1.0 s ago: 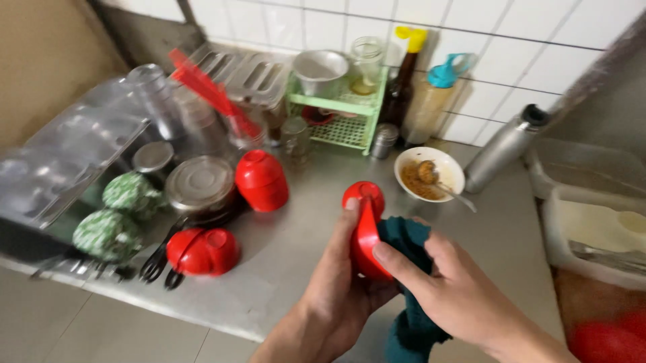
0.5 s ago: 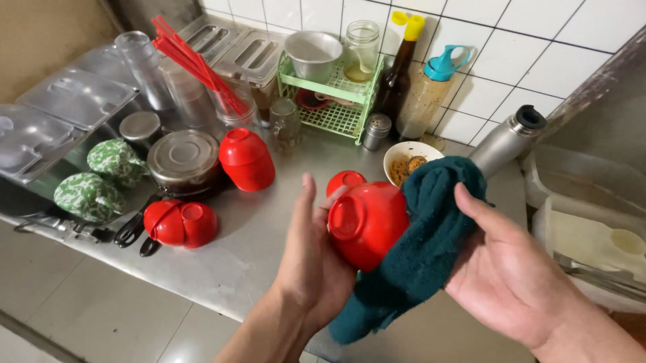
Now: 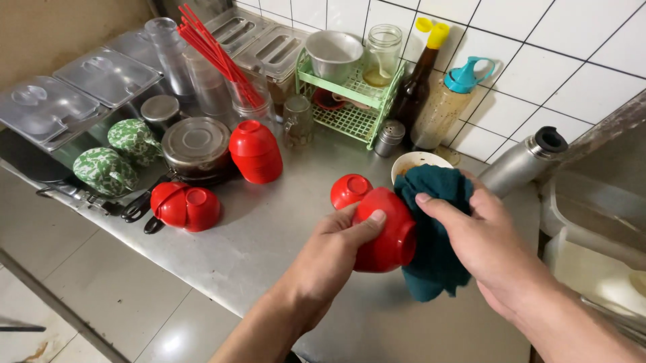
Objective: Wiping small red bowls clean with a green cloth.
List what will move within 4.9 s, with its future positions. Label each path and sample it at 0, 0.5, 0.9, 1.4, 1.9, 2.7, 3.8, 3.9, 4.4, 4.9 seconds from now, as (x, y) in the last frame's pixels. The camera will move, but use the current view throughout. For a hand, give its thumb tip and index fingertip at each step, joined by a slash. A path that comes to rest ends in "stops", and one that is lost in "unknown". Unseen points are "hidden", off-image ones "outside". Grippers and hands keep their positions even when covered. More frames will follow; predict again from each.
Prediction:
small red bowl: (385, 232) (367, 256) (386, 253) (390, 255) (403, 223) (410, 205) (414, 228) (403, 237) (317, 221) (311, 236)
dark green cloth: (436, 232) (378, 231) (413, 234) (418, 244) (424, 282) (433, 272) (441, 277) (443, 264) (335, 248) (342, 259)
left hand: (380, 210)/(397, 219) (326, 198)/(378, 228) (351, 203)/(377, 253) (375, 202)/(376, 252) (381, 210)/(392, 205) (417, 211)/(409, 195) (399, 222)/(407, 209) (387, 216)/(412, 222) (273, 191)/(340, 204) (283, 191)/(324, 204)
right hand: (423, 191)/(417, 187) (363, 231)/(366, 205) (385, 219)/(387, 203) (396, 219)/(395, 207) (451, 225)/(430, 218) (448, 217)/(427, 227) (463, 205)/(445, 210) (448, 197)/(436, 198) (347, 269)/(328, 230) (328, 174)/(330, 169)

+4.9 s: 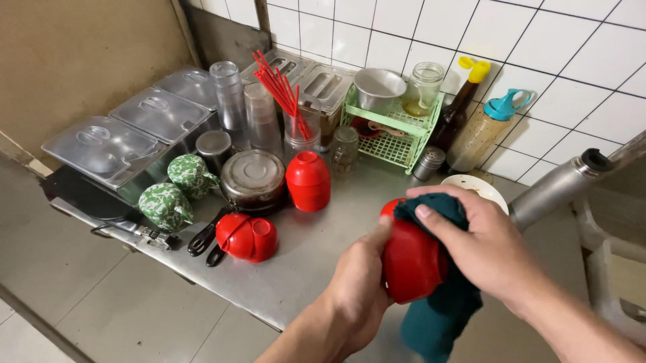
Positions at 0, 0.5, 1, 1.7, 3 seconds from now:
small red bowl: (411, 261) (395, 283) (386, 283) (359, 215) (351, 216)
dark green cloth: (444, 282) (416, 275) (407, 272) (380, 288) (386, 282)
left hand: (382, 219)/(417, 230) (353, 224)/(404, 265) (359, 226)/(386, 277) (313, 217)/(340, 219) (363, 209)/(356, 211)
right hand: (425, 202)/(417, 197) (400, 233)/(400, 217) (390, 236)/(385, 225) (417, 225)/(395, 232) (371, 229)/(373, 219)

